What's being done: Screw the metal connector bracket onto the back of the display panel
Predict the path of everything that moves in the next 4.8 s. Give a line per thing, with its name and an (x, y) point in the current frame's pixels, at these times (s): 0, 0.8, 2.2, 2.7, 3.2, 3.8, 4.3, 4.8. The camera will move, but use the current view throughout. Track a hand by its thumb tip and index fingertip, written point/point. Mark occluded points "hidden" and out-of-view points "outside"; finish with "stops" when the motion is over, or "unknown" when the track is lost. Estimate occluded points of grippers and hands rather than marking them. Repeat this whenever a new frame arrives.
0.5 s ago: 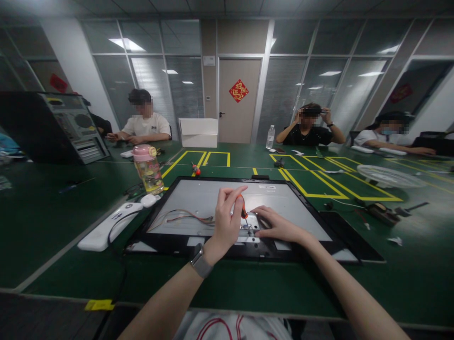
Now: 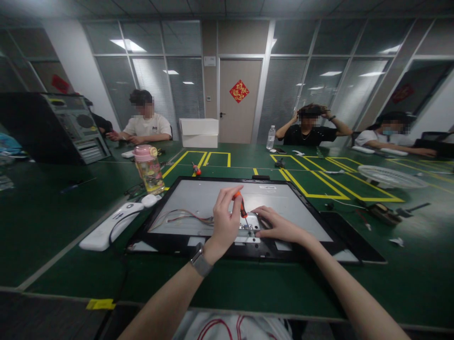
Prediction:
left hand: (238, 197)/(244, 189) (238, 196)/(241, 182) (239, 200)/(249, 194) (243, 199)/(248, 190) (246, 200)/(248, 192) stops

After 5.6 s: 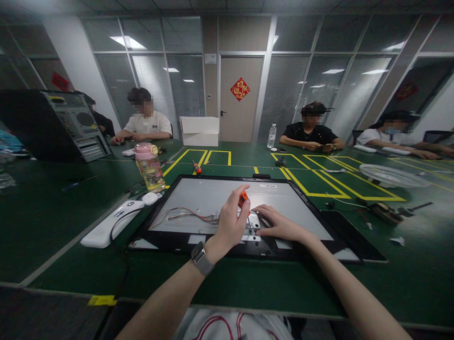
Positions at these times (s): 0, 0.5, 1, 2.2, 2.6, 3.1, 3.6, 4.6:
left hand: (246, 202)/(248, 187) (248, 203)/(248, 187) (247, 203)/(249, 187) (248, 203)/(248, 188) (249, 203)/(249, 188) (239, 197)/(247, 185) stops

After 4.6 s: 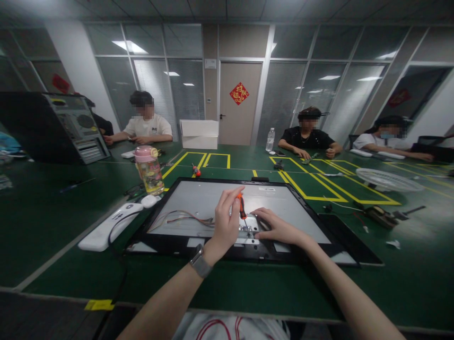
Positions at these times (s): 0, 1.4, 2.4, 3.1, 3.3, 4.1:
left hand: (237, 199)/(245, 188) (244, 201)/(247, 194) (243, 201)/(247, 198) (245, 200)/(245, 200) (243, 200)/(243, 203) (235, 197)/(240, 193)

